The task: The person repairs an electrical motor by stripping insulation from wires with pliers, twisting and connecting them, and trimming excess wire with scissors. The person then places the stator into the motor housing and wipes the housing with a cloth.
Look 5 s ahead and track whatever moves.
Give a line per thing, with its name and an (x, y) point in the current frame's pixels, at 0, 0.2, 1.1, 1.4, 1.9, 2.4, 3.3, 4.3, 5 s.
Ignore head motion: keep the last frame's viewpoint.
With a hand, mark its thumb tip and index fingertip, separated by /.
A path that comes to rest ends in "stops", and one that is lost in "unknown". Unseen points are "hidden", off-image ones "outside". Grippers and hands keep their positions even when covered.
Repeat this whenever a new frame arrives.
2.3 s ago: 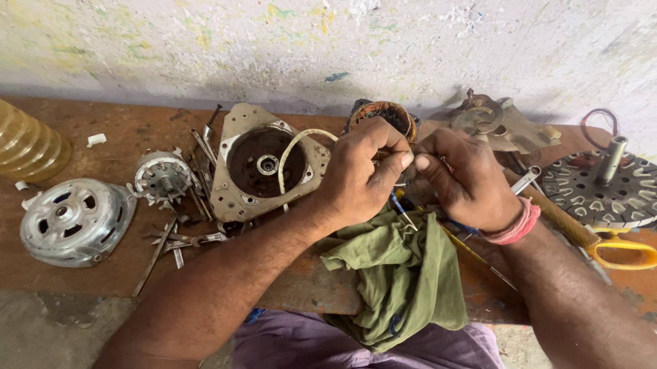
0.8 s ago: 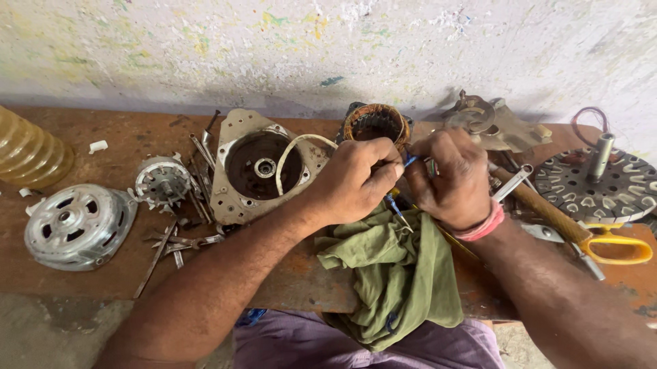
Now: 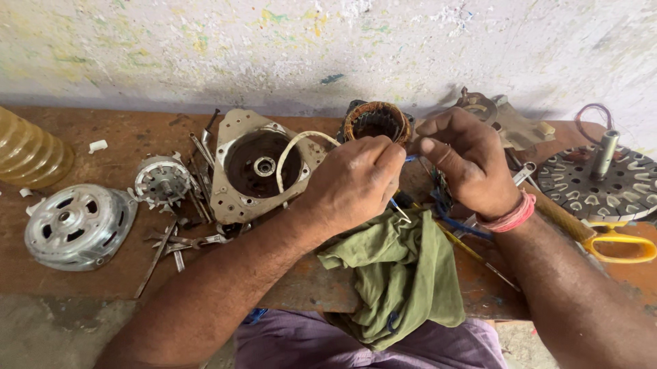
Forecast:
white cable with blue-taped wire ends: (397, 169) (399, 173) (406, 172) (406, 169) (399, 177) (403, 169) (394, 153) (400, 171) (406, 177)
left hand: (396, 172)/(390, 167) (396, 172)/(393, 170) (404, 176)/(396, 178) (409, 171)/(395, 172) (399, 159)/(388, 175) (402, 162)/(385, 178) (394, 146)/(395, 136) (399, 172)/(394, 173) (406, 184)/(398, 179)
right hand: (424, 148)/(424, 135) (420, 164)/(415, 147) (422, 166)/(421, 144) (424, 161)/(443, 138) (430, 185)/(449, 175) (430, 148)/(449, 133) (437, 150)/(433, 153) (466, 137)/(467, 124) (423, 174)/(421, 170)

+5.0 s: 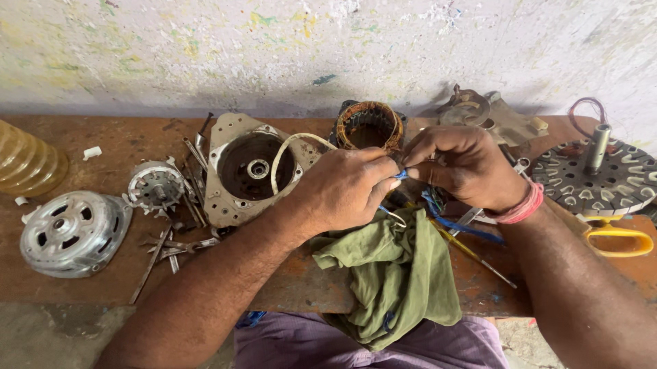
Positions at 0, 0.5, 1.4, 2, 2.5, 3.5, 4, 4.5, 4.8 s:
white cable with blue-taped wire ends: (396, 176) (386, 173) (392, 167) (397, 175) (382, 177) (384, 165) stops
left hand: (397, 184)/(389, 179) (388, 147)/(382, 155) (395, 165)/(395, 158) (397, 171)/(394, 172) (383, 154)/(372, 158) (381, 146)/(380, 164) (394, 160)/(387, 165) (401, 168)/(389, 159) (392, 160)/(388, 172)
right hand: (413, 173)/(411, 169) (408, 172)/(396, 166) (409, 180)/(397, 160) (411, 162)/(410, 166) (415, 178)/(402, 174) (412, 158)/(400, 143) (402, 164)/(407, 159) (407, 159)/(410, 155) (406, 160)/(410, 153)

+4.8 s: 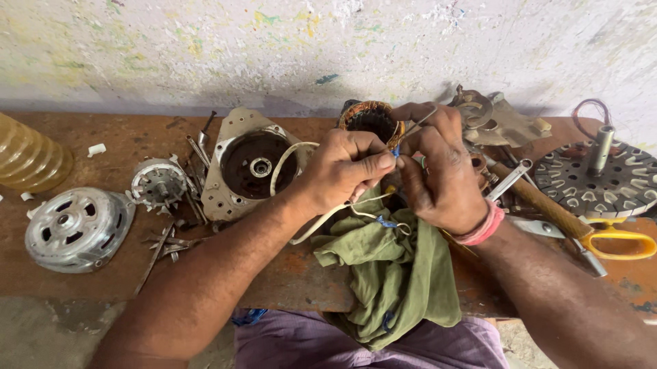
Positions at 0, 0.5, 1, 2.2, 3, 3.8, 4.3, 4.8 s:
white cable with blue-taped wire ends: (385, 166) (345, 174) (341, 177) (348, 185) (353, 186) (354, 189) (354, 192) (359, 186)
yellow-handled scissors: (578, 234) (578, 234) (578, 234) (578, 234) (567, 244) (609, 259) outside outside
copper-wound stator: (371, 125) (373, 134) (373, 133) (367, 140) (365, 138) stops
left hand: (390, 159)/(385, 171) (369, 137)/(368, 141) (361, 132)/(364, 140) (364, 149)/(368, 148) (370, 159)/(371, 157) (370, 155)/(371, 156) (371, 157)/(370, 158) (375, 183)/(368, 177)
right hand: (403, 159)/(407, 151) (489, 106)/(480, 108) (477, 104)/(479, 110) (607, 270)/(602, 231) (609, 278)/(594, 235) (651, 282)/(645, 242) outside (633, 275)/(645, 245)

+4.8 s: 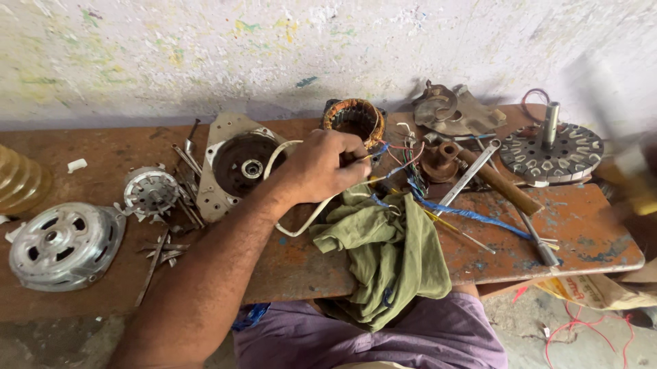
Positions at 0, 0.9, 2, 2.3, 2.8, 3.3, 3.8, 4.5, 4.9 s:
white cable with blue-taped wire ends: (354, 172) (351, 163) (366, 178) (367, 179) (369, 179) (368, 179) (369, 185) (359, 185) (367, 180)
yellow-handled scissors: (628, 154) (448, 204) (414, 212) (415, 215) (417, 210) (418, 211) (418, 216) (466, 229) (468, 244)
left hand: (369, 168)/(362, 163) (364, 139)/(368, 139) (385, 172)/(388, 169) (385, 175)/(391, 174) (385, 176)/(393, 176) (385, 177)/(393, 177) (384, 184)/(392, 183) (361, 144)/(369, 134) (391, 185)/(383, 184)
right hand: (594, 233)/(602, 207) (455, 263)/(455, 196) (417, 269)/(417, 213) (417, 275)/(415, 212) (423, 273)/(421, 213) (418, 276)/(419, 212) (429, 280)/(419, 222) (483, 281)/(462, 237) (497, 306)/(465, 259)

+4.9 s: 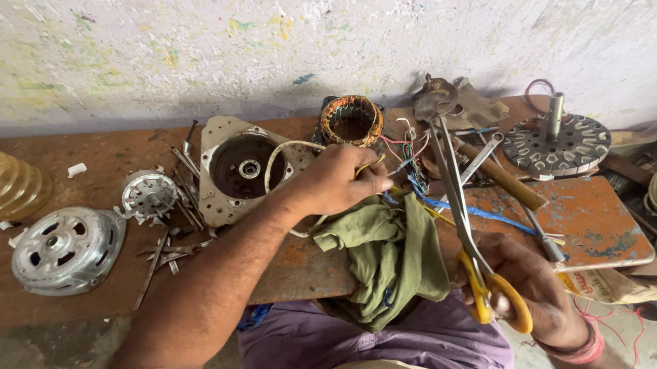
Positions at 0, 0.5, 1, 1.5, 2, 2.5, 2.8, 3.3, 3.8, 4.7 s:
white cable with blue-taped wire ends: (364, 176) (361, 163) (358, 167) (357, 163) (357, 169) (358, 171) (357, 173) (326, 146) (336, 141) (359, 145)
yellow-handled scissors: (467, 241) (437, 222) (410, 206) (408, 202) (414, 208) (413, 209) (417, 211) (453, 237) (439, 232) (436, 228)
left hand: (388, 181)/(381, 180) (375, 149)/(381, 153) (378, 161)/(387, 161) (376, 155)/(382, 161) (380, 166)/(390, 165) (379, 169)/(388, 167) (382, 173)/(392, 172) (333, 131)/(356, 121) (345, 140)/(349, 126) (364, 156)/(361, 156)
right hand: (498, 302)/(466, 254) (452, 271)/(433, 216) (419, 251)/(411, 199) (411, 251)/(410, 199) (417, 261)/(407, 204) (417, 261)/(407, 205) (424, 260)/(413, 208) (474, 295)/(464, 250) (477, 272)/(467, 254) (391, 142)/(384, 133)

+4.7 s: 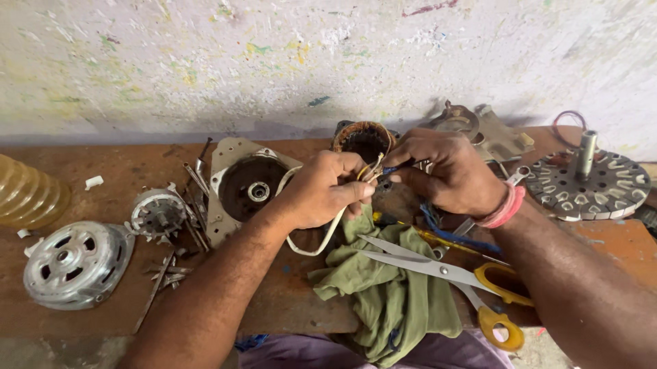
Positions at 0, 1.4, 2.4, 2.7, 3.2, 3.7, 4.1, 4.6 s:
white cable with blue-taped wire ends: (363, 178) (366, 172) (366, 176) (368, 174) (368, 172) (371, 180) (372, 181) (376, 182)
left hand: (369, 188)/(366, 188) (380, 174)/(378, 184) (378, 180)/(370, 177) (383, 179)/(375, 174) (381, 180)/(372, 172) (386, 187)/(367, 181) (388, 191)/(370, 185) (389, 192)/(375, 198)
right hand: (396, 177)/(389, 168) (404, 174)/(408, 175) (405, 176)/(400, 176) (404, 182)/(398, 180) (421, 182)/(399, 164) (408, 176)/(406, 178) stops

